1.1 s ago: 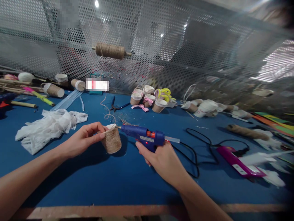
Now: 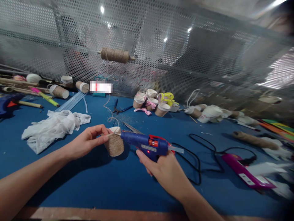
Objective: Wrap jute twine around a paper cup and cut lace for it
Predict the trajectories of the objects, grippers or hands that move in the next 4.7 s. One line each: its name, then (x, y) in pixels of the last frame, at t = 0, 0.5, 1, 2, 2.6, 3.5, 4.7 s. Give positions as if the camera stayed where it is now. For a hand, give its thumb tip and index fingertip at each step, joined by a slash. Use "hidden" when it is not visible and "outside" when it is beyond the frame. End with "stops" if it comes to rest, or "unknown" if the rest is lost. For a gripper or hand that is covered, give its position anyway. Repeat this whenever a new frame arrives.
twine-wrapped paper cup: (114, 142) (114, 142) (114, 145) (111, 152) (112, 157) (116, 159) (118, 154)
blue hot glue gun: (148, 141) (147, 139) (146, 115) (138, 122) stops
jute twine strand: (111, 116) (111, 116) (110, 114) (114, 117) (117, 118) (119, 118) (108, 118)
left hand: (111, 136)/(106, 141) (110, 136)/(105, 140) (106, 136)/(102, 140) (108, 140)/(103, 143) (107, 142)/(104, 146) (106, 150)/(110, 145) (116, 146)/(112, 149)

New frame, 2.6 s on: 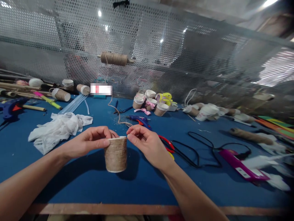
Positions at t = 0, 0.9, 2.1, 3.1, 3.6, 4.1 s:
twine-wrapped paper cup: (116, 154) (120, 157) (122, 152) (117, 143) (117, 139) (117, 138)
blue hot glue gun: (140, 121) (140, 121) (140, 121) (148, 125) (146, 144) (145, 146)
jute twine strand: (119, 118) (121, 118) (111, 119) (106, 114) stops
left hand: (111, 141)/(109, 144) (111, 148)/(114, 144) (120, 144)/(116, 147) (114, 137)/(109, 139) (116, 135)/(110, 137) (115, 135)/(111, 138)
right hand: (127, 134)/(130, 137) (127, 138)/(132, 139) (135, 125)/(132, 127) (140, 133)/(141, 137) (139, 156)/(136, 163) (139, 157)/(137, 156)

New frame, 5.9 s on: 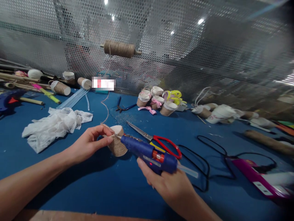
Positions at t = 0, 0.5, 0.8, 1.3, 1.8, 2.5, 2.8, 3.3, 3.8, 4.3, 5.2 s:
blue hot glue gun: (151, 155) (152, 152) (153, 150) (154, 149) (154, 148) (155, 142) (155, 146) (154, 149) (154, 151) (154, 151) (155, 131)

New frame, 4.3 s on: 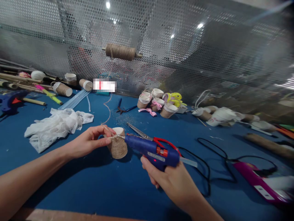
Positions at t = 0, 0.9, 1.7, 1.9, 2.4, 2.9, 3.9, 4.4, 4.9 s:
twine-wrapped paper cup: (118, 144) (117, 142) (114, 145) (111, 149) (114, 155) (116, 162) (120, 156) (119, 147) (120, 134)
blue hot glue gun: (154, 152) (155, 132) (148, 123) stops
jute twine strand: (110, 112) (108, 112) (103, 111) (103, 113) (124, 111) (123, 112) (122, 112) (121, 109) (119, 101)
left hand: (112, 139)/(109, 143) (112, 137)/(108, 141) (112, 139)/(107, 140) (112, 140)/(108, 141) (112, 143)/(107, 145) (112, 148)/(107, 151) (111, 142)/(114, 133) (104, 119)/(101, 128) (114, 113)/(106, 113)
right hand: (141, 161)/(144, 171) (144, 137)/(145, 144) (129, 117)/(131, 122) (108, 128)/(111, 130) (128, 134)/(130, 132) (128, 138)/(129, 137) (129, 139)/(130, 145) (128, 135)/(129, 140) (128, 124)/(128, 128)

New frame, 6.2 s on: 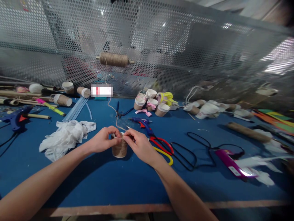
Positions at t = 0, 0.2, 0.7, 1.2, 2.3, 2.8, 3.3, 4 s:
twine-wrapped paper cup: (119, 147) (120, 148) (120, 148) (121, 145) (118, 144) (118, 139) stops
blue hot glue gun: (143, 123) (143, 123) (143, 123) (143, 123) (147, 130) (142, 147) (139, 149) (139, 149)
jute twine strand: (116, 115) (117, 116) (116, 115) (114, 114) (107, 114) stops
left hand: (121, 139)/(120, 141) (121, 140)/(120, 141) (122, 142)/(120, 141) (121, 138)/(119, 139) (114, 139)/(111, 141) (113, 136)/(110, 138) stops
right hand: (123, 136)/(124, 140) (124, 136)/(124, 141) (124, 137)/(124, 141) (125, 138)/(122, 133) (140, 136)/(137, 138) (139, 151)/(131, 152) (135, 149)/(132, 153) (135, 149)/(131, 153)

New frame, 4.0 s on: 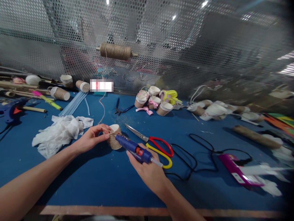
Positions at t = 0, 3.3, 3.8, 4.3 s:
blue hot glue gun: (136, 150) (141, 143) (144, 131) (141, 115)
right hand: (132, 149)/(127, 153) (137, 145)/(130, 147) (139, 137)/(139, 143) (141, 117)/(142, 115)

